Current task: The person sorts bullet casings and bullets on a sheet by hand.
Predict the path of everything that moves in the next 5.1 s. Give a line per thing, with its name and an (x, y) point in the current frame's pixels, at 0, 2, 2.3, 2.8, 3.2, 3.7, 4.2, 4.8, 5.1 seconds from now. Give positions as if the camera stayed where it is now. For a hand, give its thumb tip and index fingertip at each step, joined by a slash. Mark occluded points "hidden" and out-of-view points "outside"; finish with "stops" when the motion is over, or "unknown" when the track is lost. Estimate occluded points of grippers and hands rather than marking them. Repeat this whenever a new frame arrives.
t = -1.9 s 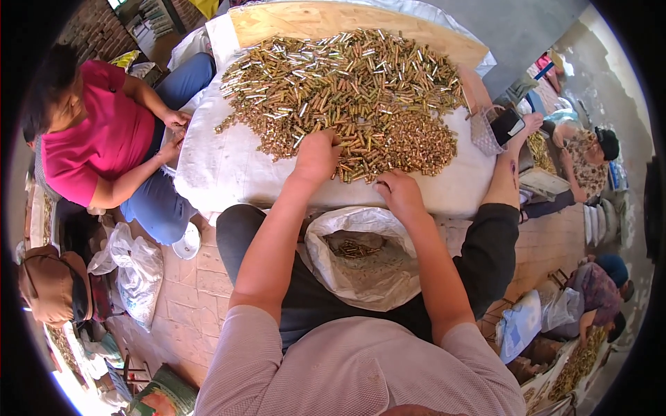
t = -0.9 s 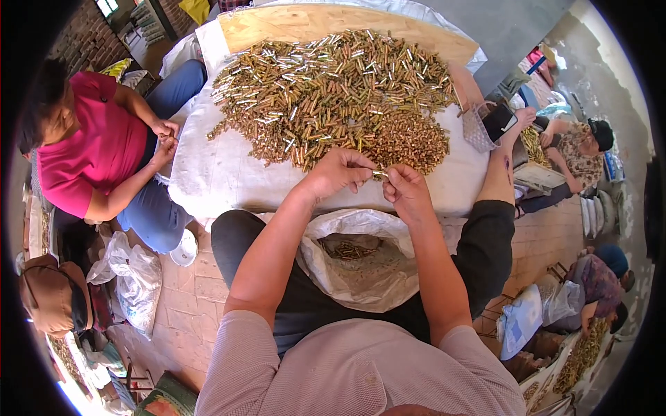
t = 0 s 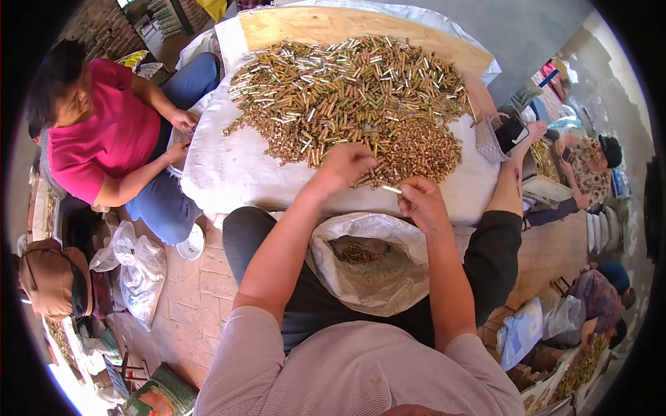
brass casing: hidden hidden hidden hidden hidden (357, 142) (371, 152) (381, 163) (388, 170)
left hand: (373, 164)/(372, 159) (390, 180)/(392, 179) (394, 181)/(395, 182) (394, 176)/(392, 173) (326, 147)/(327, 143) (358, 149)/(359, 142) (372, 157)/(374, 147) (379, 171)/(380, 161) (383, 174)/(386, 168)
right hand: (406, 186)/(404, 189) (407, 177)/(404, 178) (406, 179)/(402, 179) (409, 181)/(408, 184) (386, 212)/(387, 211) (400, 184)/(400, 177) stops

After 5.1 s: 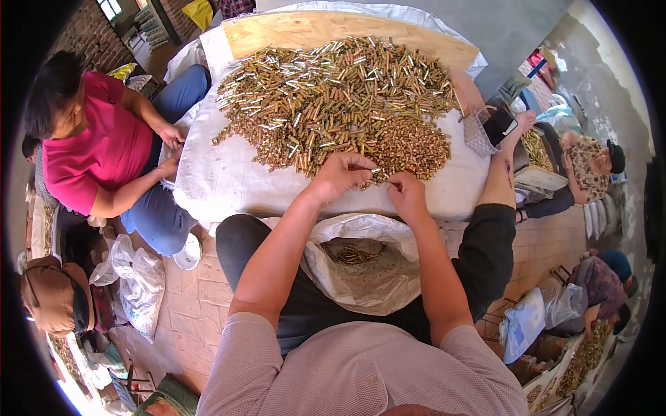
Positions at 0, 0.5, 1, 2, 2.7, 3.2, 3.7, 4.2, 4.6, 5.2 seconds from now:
brass casing: hidden hidden hidden hidden (356, 160) (375, 173) (378, 177) (386, 181) (393, 182) (369, 229)
left hand: (369, 175)/(373, 169) (373, 180)/(378, 176) (377, 179)/(380, 174) (345, 158)/(339, 148) (350, 151)/(351, 150) (369, 164)/(370, 165) (371, 166)/(372, 168) (379, 171)/(381, 173) (385, 177)/(386, 178) (343, 143)/(340, 138)
right hand: (392, 185)/(390, 181) (393, 173)/(389, 173) (393, 175)/(390, 175) (379, 205)/(379, 205) (389, 184)/(390, 180) (388, 178)/(388, 174) (387, 180)/(386, 177) (398, 181)/(396, 182) (402, 180)/(400, 181) (382, 226)/(383, 224)

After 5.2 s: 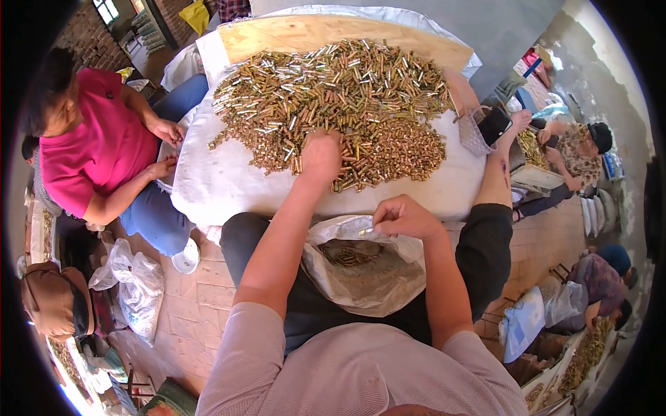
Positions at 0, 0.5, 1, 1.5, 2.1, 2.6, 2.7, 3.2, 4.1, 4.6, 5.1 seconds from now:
brass casing: hidden hidden (372, 164) (382, 178) (391, 185) (378, 190) (369, 214) hidden hidden hidden hidden
brass casing: hidden hidden hidden hidden hidden hidden hidden hidden (373, 156) (383, 173) (388, 177)
left hand: (340, 145)/(338, 140) (349, 150)/(347, 148) (370, 162)/(372, 155) (378, 168)/(379, 168) (386, 176)/(386, 177) (379, 163)/(375, 159) (367, 156)/(362, 147) (362, 158)/(363, 144) (375, 163)/(376, 153) (381, 167)/(378, 165) (382, 168)/(379, 167)
right hand: (380, 227)/(380, 225) (399, 181)/(398, 177) (393, 185)/(392, 181) (391, 183)/(390, 179) (397, 183)/(396, 183) (396, 189)/(397, 190) (383, 211)/(385, 211) (399, 186)/(397, 181) (391, 182)/(391, 180) (396, 174)/(393, 173) (397, 177)/(394, 175)

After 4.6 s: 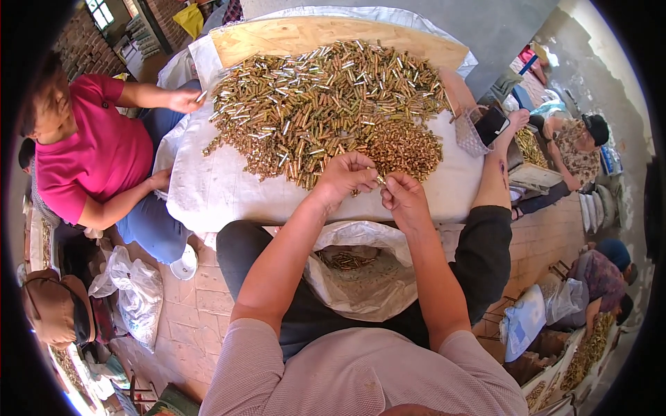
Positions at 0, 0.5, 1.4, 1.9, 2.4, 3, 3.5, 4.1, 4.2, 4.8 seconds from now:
brass casing: (378, 177) (382, 181) (373, 202) hidden hidden hidden hidden hidden hidden hidden
brass casing: hidden hidden hidden hidden (361, 161) (370, 168) (379, 179) (388, 184) (390, 185) hidden
left hand: (375, 171)/(373, 168) (377, 172)/(373, 171) (356, 164)/(355, 158) (349, 165)/(349, 159) (366, 168)/(367, 160) (373, 168)/(372, 164) (377, 171)/(374, 168) (383, 175)/(382, 174) (385, 175)/(384, 174) (331, 175)/(333, 172)
right hand: (391, 177)/(387, 177) (392, 180)/(388, 178) (386, 201)/(385, 201) (386, 184)/(386, 178) (383, 184)/(383, 181) (389, 178)/(386, 174) (392, 177)/(389, 177) (393, 182)/(393, 181) (395, 183)/(395, 182) (388, 197)/(387, 195)

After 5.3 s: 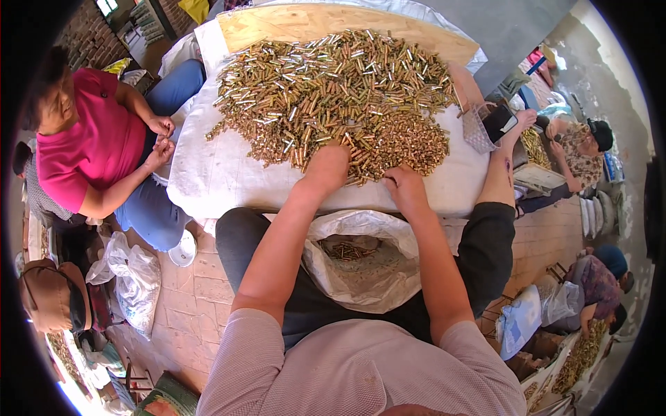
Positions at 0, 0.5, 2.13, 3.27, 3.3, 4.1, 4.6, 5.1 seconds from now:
brass casing: hidden (376, 165) (391, 175) hidden hidden hidden hidden hidden
left hand: (343, 164)/(344, 161) (369, 172)/(377, 160) (384, 165)/(384, 166) (352, 179)/(352, 174) (352, 182)/(352, 177) (354, 176)/(354, 169) (373, 179)/(373, 175) (376, 178)/(378, 174)
right hand: (389, 180)/(389, 176) (384, 178)/(384, 177) (398, 172)/(396, 174) (383, 204)/(382, 204) (382, 203)/(382, 202) (381, 183)/(381, 178) (391, 172)/(387, 171) (392, 173)/(388, 171)

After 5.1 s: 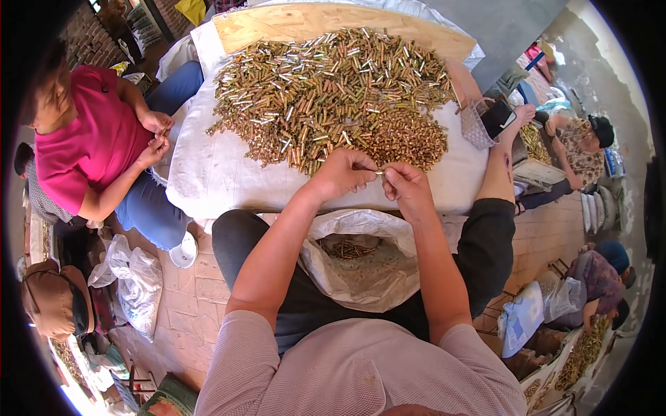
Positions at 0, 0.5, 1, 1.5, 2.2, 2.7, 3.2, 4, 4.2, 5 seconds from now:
brass casing: (379, 173) (388, 177) (378, 212) hidden hidden hidden hidden hidden hidden hidden
brass casing: hidden hidden hidden hidden (377, 169) (381, 171) (388, 174) (391, 175) (395, 175) hidden
left hand: (374, 176)/(375, 172) (381, 178)/(382, 177) (358, 163)/(357, 158) (349, 171)/(352, 165) (372, 174)/(373, 167) (375, 173)/(379, 167) (382, 173)/(384, 174) (386, 174)/(385, 173) (389, 175)/(390, 174) (350, 178)/(349, 174)
right hand: (390, 171)/(386, 169) (395, 170)/(391, 172) (382, 196)/(383, 199) (376, 178)/(377, 171) (390, 171)/(386, 167) (390, 171)/(387, 169) (396, 168)/(393, 171) (397, 173)/(397, 175) (402, 171)/(399, 173) (383, 204)/(382, 205)

